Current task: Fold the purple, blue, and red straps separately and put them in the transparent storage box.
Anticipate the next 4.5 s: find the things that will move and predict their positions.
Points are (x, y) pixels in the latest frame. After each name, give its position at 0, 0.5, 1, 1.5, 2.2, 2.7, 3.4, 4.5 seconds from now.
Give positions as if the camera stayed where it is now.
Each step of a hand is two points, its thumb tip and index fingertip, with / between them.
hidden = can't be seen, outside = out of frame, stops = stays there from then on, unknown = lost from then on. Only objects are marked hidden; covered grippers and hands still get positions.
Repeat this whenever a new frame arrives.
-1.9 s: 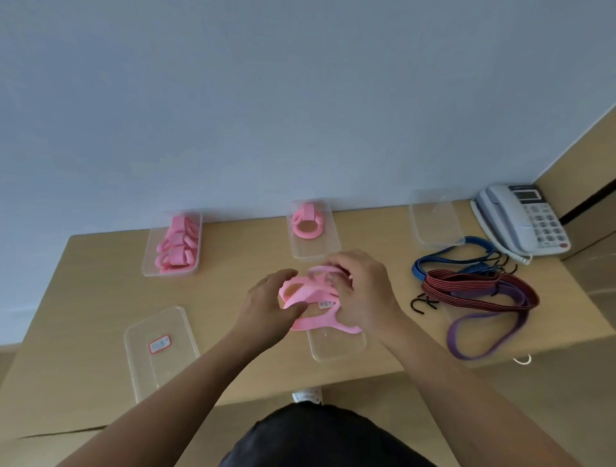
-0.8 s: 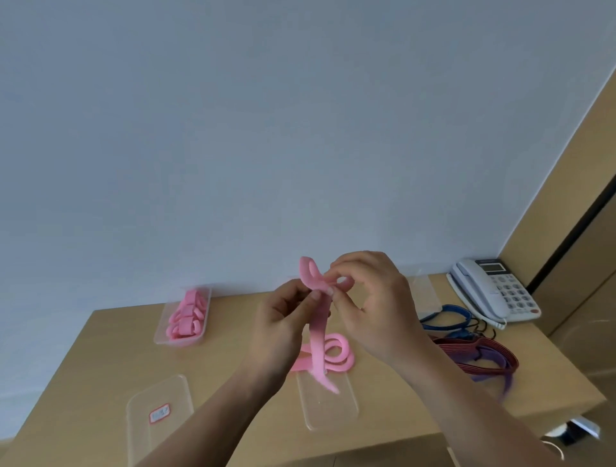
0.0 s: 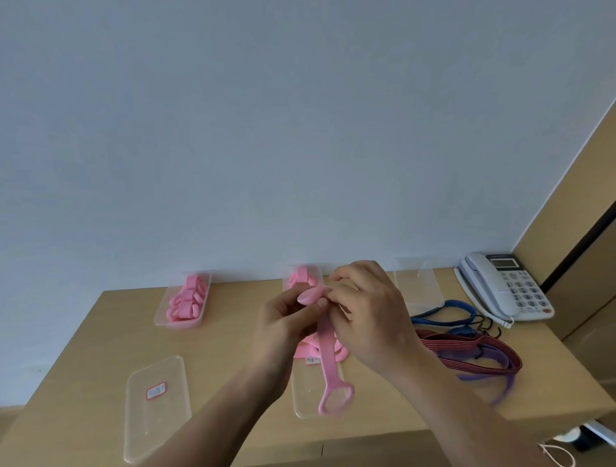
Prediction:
pink strap with loop handles: (325, 332) (332, 342) (332, 337) (326, 346) (330, 342) (330, 356) (328, 348) (329, 343)
left hand: (325, 304)/(333, 295) (330, 308)/(342, 297) (336, 299)/(345, 319) (336, 299)/(344, 311) (341, 308)/(347, 319) (341, 315)/(349, 319) (337, 308)/(344, 329) (331, 320)/(340, 333)
right hand: (336, 297)/(323, 293) (343, 300)/(336, 293) (352, 298)/(349, 295) (347, 303)/(342, 301) (341, 299)/(339, 303) (350, 312)/(344, 307) (351, 304)/(348, 305) (343, 319)/(344, 313)

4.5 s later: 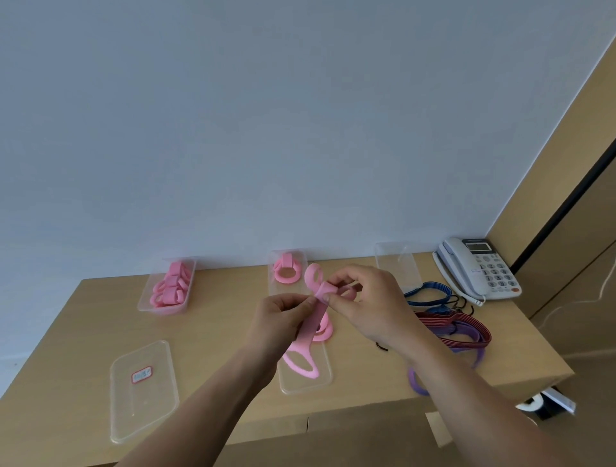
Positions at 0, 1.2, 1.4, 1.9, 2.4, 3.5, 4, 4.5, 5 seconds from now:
pink strap with loop handles: (313, 318) (320, 314) (319, 314) (316, 311) (299, 305) (270, 311) (285, 272) stops
pink strap with loop handles: (324, 330) (324, 330) (324, 330) (324, 330) (324, 330) (324, 330) (324, 330) (324, 330) (296, 331)
left hand: (315, 297)/(323, 308) (313, 301)/(319, 322) (312, 311)/(322, 309) (312, 294)/(320, 302) (294, 308)/(301, 290) (267, 274)/(277, 292) (273, 266)/(275, 271) (271, 286)/(271, 275) (268, 318)/(268, 305)
right hand: (326, 295)/(327, 290) (326, 295)/(326, 280) (325, 294)/(325, 284) (318, 299)/(320, 294) (304, 300)/(297, 284) (278, 318)/(280, 308) (291, 278)/(291, 269) (288, 278)/(286, 275) (318, 318)/(327, 317)

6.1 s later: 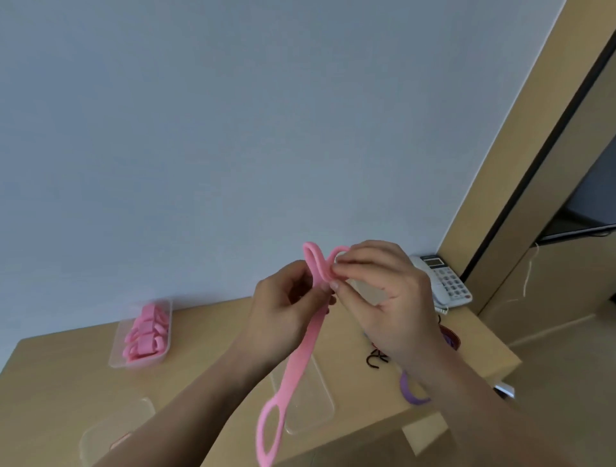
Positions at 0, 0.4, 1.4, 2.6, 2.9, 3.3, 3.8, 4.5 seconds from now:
pink strap with loop handles: (308, 337) (332, 321) (349, 327) (340, 362) (347, 347) (346, 360) (341, 349) (344, 344)
left hand: (328, 281)/(332, 286) (327, 288)/(336, 290) (355, 307)/(358, 312) (348, 318)/(353, 323) (357, 324)/(357, 322) (354, 318)/(357, 324) (343, 329)/(351, 325) (354, 321)/(357, 327)
right hand: (337, 274)/(335, 264) (338, 280)/(332, 274) (357, 308)/(356, 308) (355, 313)/(352, 310) (359, 315)/(356, 311) (360, 318)/(355, 313) (355, 321)/(353, 320) (353, 324)/(353, 322)

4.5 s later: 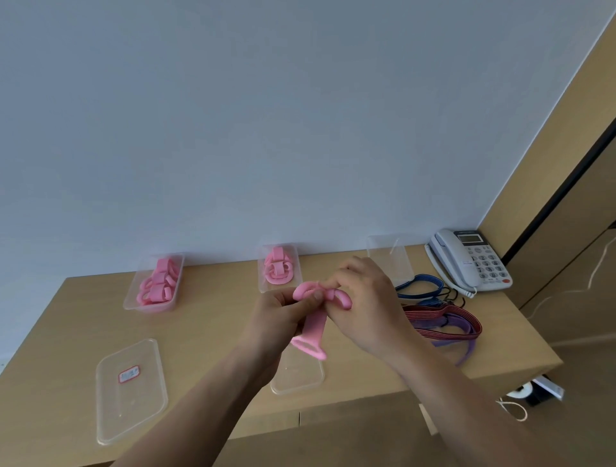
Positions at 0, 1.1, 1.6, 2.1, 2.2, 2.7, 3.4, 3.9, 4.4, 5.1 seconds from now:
pink strap with loop handles: (316, 314) (309, 320) (305, 319) (312, 324) (312, 324) (297, 327) (269, 341) (261, 333) (279, 302) (278, 276)
left hand: (324, 291)/(331, 297) (317, 295)/(324, 304) (311, 291)/(322, 301) (312, 303)/(324, 311) (312, 304)/(321, 318) (295, 314)/(306, 317) (255, 338)/(276, 327) (251, 325)/(275, 323) (270, 272)/(290, 293) (256, 274)/(261, 280)
right hand: (327, 295)/(325, 292) (327, 283)/(327, 277) (322, 292)/(318, 286) (323, 293)/(317, 292) (321, 295)/(317, 289) (300, 308)/(299, 298) (268, 316)/(259, 305) (264, 325)/(256, 312) (279, 315)/(284, 296) (282, 281)/(280, 267)

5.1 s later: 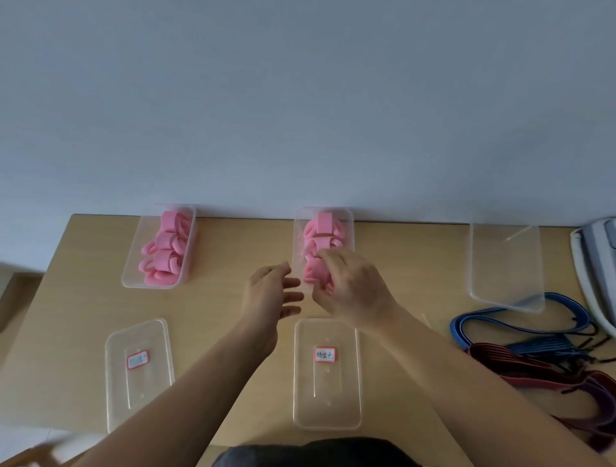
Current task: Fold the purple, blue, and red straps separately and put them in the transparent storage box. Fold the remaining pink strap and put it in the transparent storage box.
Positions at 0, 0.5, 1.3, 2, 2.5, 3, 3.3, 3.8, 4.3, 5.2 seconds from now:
red striped strap with hooks: (544, 380) (544, 380) (544, 380) (515, 362) (571, 345) outside outside outside outside hidden
left hand: (286, 265)/(293, 272) (284, 277)/(287, 276) (360, 396)/(363, 372) (502, 437)/(496, 406) (531, 436)/(523, 410) outside outside unknown
right hand: (323, 286)/(322, 263) (325, 270)/(321, 265) outside/(453, 440) (535, 380)/(537, 361) outside/(615, 358) outside unknown

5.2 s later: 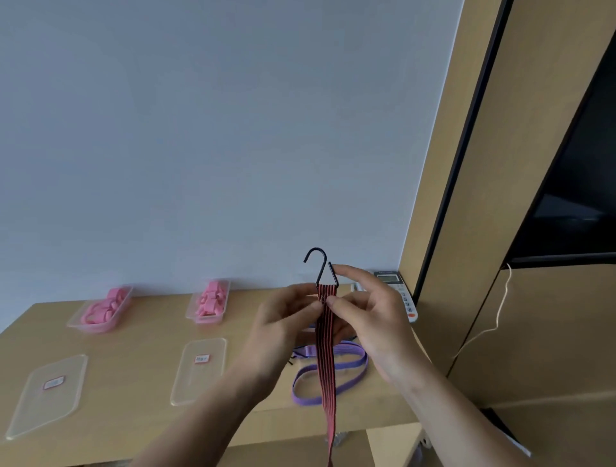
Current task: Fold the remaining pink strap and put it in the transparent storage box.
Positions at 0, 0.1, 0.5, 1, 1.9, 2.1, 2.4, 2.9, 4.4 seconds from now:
red striped strap with hooks: (326, 356) (329, 356) (338, 340) (331, 321) (341, 327) (340, 330) (337, 330) (341, 335) (347, 342)
left hand: (319, 305)/(327, 289) (324, 305)/(335, 292) (328, 311)/(350, 285) (328, 297)/(338, 286) (332, 290)/(348, 296) (332, 289)/(348, 292) (333, 304)/(345, 296) (336, 310)/(336, 309) (342, 309)/(356, 311)
right hand: (330, 296)/(332, 267) (334, 295)/(332, 274) (342, 291)/(351, 286) (343, 277)/(340, 260) (351, 309)/(351, 286) (355, 313)/(346, 292) (358, 317)/(344, 301) (346, 315)/(342, 296) (366, 330)/(357, 324)

